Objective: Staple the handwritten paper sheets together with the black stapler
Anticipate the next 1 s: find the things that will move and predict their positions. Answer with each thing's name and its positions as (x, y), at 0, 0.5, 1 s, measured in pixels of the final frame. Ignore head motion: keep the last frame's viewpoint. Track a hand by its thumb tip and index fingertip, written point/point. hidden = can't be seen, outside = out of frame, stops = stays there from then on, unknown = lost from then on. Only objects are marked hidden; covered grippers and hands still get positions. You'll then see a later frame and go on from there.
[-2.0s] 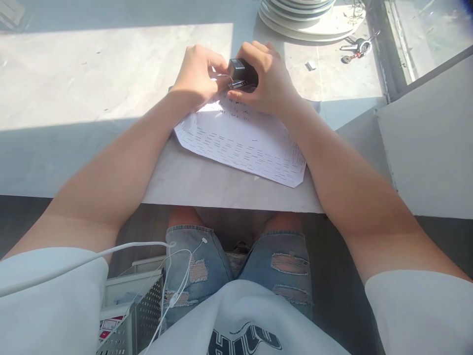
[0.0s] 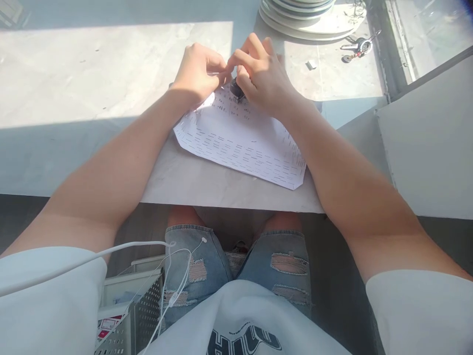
black stapler: (239, 87) (237, 89) (250, 77)
right hand: (242, 73)/(232, 81) (233, 82)/(225, 85) (242, 92)/(244, 79)

